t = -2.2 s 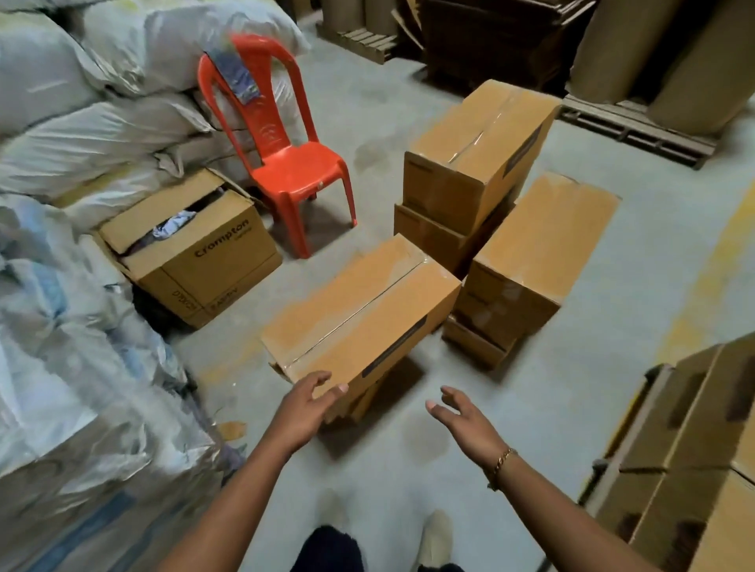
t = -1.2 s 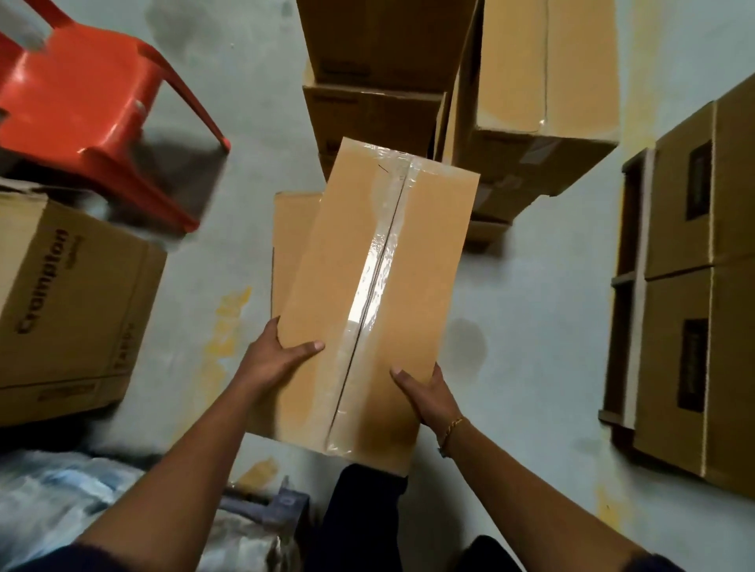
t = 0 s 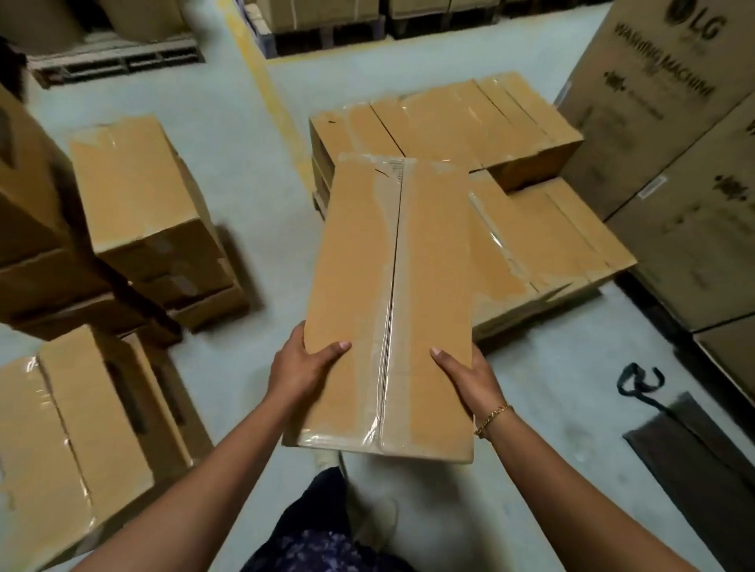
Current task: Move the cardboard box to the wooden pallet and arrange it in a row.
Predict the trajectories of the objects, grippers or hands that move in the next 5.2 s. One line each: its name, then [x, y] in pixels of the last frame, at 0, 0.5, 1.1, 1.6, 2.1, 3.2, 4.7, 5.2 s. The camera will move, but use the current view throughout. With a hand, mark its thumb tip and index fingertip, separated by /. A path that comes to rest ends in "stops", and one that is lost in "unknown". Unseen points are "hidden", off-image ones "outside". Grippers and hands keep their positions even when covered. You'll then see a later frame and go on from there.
taped brown cardboard box: [389, 307] [520, 247] [681, 228] [682, 224] [628, 242] [574, 251] [548, 229] [543, 225]
left hand: [346, 339]/[319, 323] [481, 255]/[449, 248] [650, 233]/[598, 227] [665, 244]/[631, 244] [633, 265]/[600, 264] [595, 286]/[579, 297] [581, 279]/[572, 293] [580, 278]/[567, 289]
right hand: [433, 349]/[445, 339] [557, 289]/[565, 288] [724, 267]/[727, 265] [728, 245]/[726, 239] [675, 252]/[667, 247] [630, 267]/[623, 259] [627, 279]/[615, 258] [622, 273]/[611, 254]

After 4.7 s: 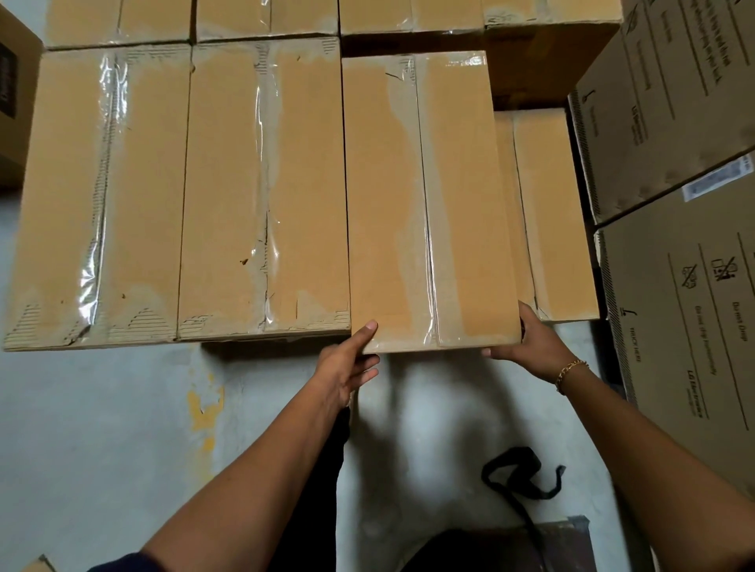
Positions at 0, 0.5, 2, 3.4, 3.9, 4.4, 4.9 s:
taped brown cardboard box: [425, 200] [426, 190] [427, 181] [422, 177] stops
left hand: [378, 326]/[371, 339] [377, 323]/[369, 330] [363, 333]/[323, 279] [268, 450]/[196, 346] unknown
right hand: [484, 357]/[499, 306] [483, 342]/[499, 295] [475, 335]/[504, 284] [433, 409]/[491, 288] outside outside outside

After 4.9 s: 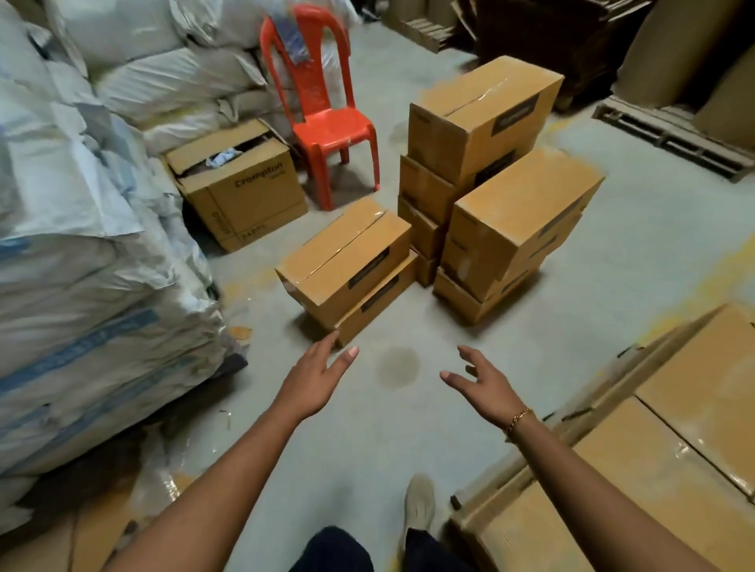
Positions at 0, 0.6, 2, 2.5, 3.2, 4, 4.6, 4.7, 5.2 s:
taped brown cardboard box: [344, 257] [344, 257] [347, 254] [360, 283] [423, 515] outside hidden hidden hidden
left hand: [355, 345]/[338, 328] [311, 252]/[305, 263] [305, 239]/[302, 240] [299, 248]/[302, 247] [372, 408]/[396, 401] outside unknown
right hand: [443, 371]/[459, 347] [367, 265]/[381, 264] [340, 258]/[354, 267] [338, 296]/[360, 310] outside outside unknown

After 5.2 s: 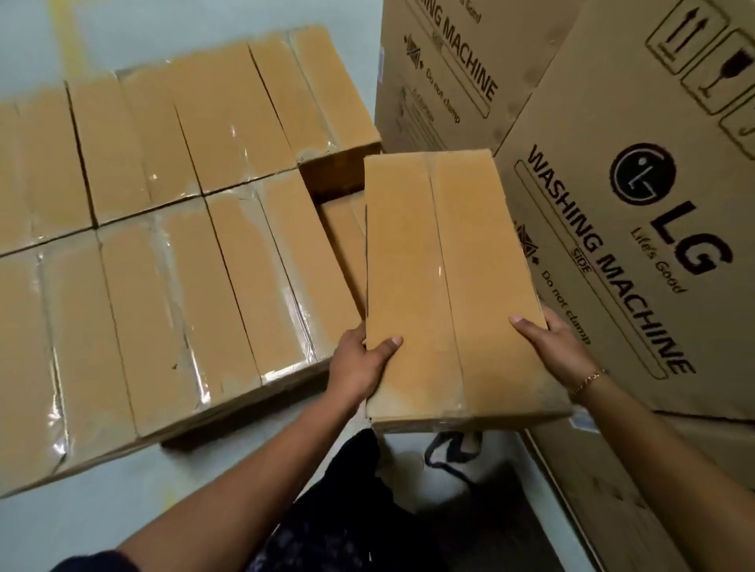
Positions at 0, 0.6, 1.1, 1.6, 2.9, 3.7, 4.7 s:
taped brown cardboard box: [448, 283] [426, 282] [407, 293] [404, 288] [392, 259] [384, 245] [382, 239]
left hand: [398, 334]/[385, 326] [411, 344]/[392, 332] [397, 358]/[381, 346] [409, 356]/[375, 347] [412, 355]/[355, 321] [392, 338]/[350, 317] [387, 335]/[343, 312]
right hand: [515, 314]/[516, 307] [478, 298]/[479, 287] [453, 315]/[463, 301] [452, 320]/[461, 296] [454, 341]/[456, 280] [446, 322]/[447, 266] [445, 318]/[443, 274]

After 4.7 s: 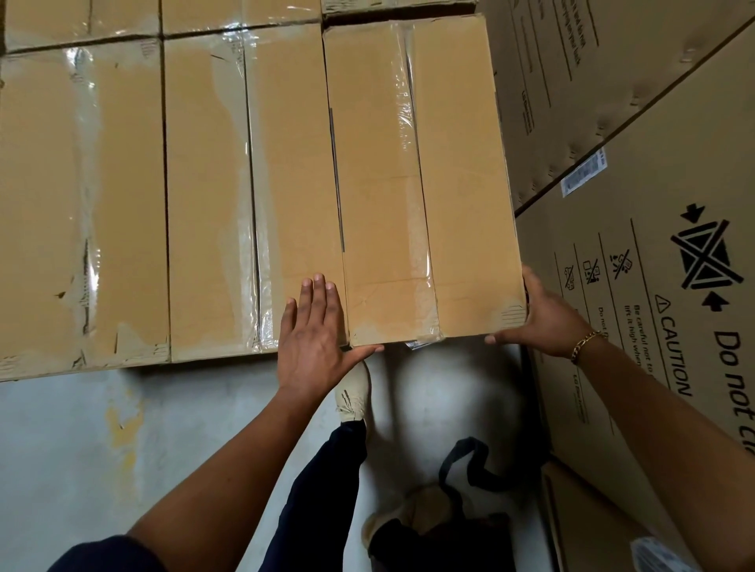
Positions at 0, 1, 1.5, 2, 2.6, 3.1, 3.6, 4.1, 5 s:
taped brown cardboard box: [421, 179] [423, 184] [424, 181] [425, 180] [425, 180] [425, 180] [425, 180] [425, 180] [419, 201]
left hand: [380, 344]/[322, 285] [375, 343]/[339, 280] [375, 340]/[338, 281] [370, 360]/[330, 282] outside unknown
right hand: [486, 345]/[508, 268] [482, 341]/[516, 255] [484, 339]/[516, 253] [488, 359]/[539, 255] [305, 565]/[395, 333] outside outside [156, 213]/[271, 118] [482, 92]/[496, 122]

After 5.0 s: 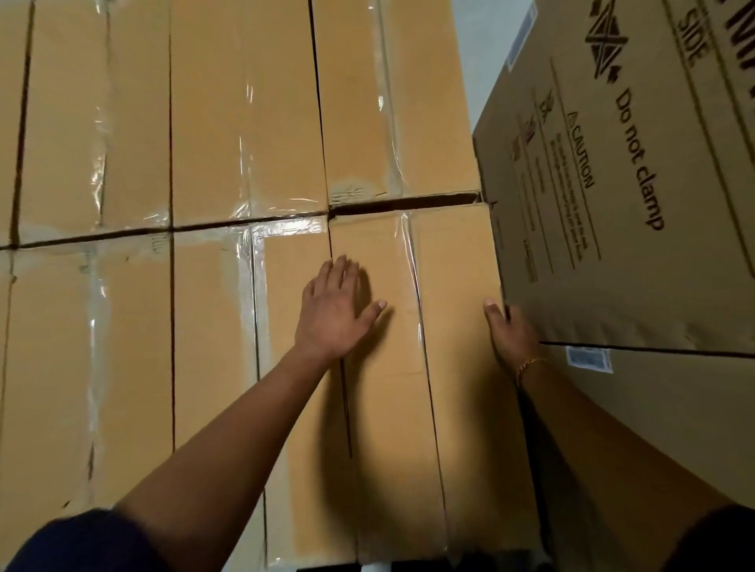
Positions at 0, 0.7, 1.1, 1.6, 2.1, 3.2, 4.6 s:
taped brown cardboard box: [425, 377] [429, 364] [438, 367] [437, 366] [432, 359] [429, 362] [424, 336]
left hand: [381, 296]/[351, 258] [364, 216]/[355, 218] [387, 223]/[373, 208] [370, 278]/[357, 282] [364, 292]/[335, 276] [349, 301]/[313, 269] [365, 440]/[327, 403]
right hand: [486, 296]/[499, 304] [488, 289]/[485, 302] [503, 301]/[493, 309] [502, 292]/[498, 302] [490, 282]/[494, 289] [484, 280]/[487, 288] [500, 399]/[505, 393]

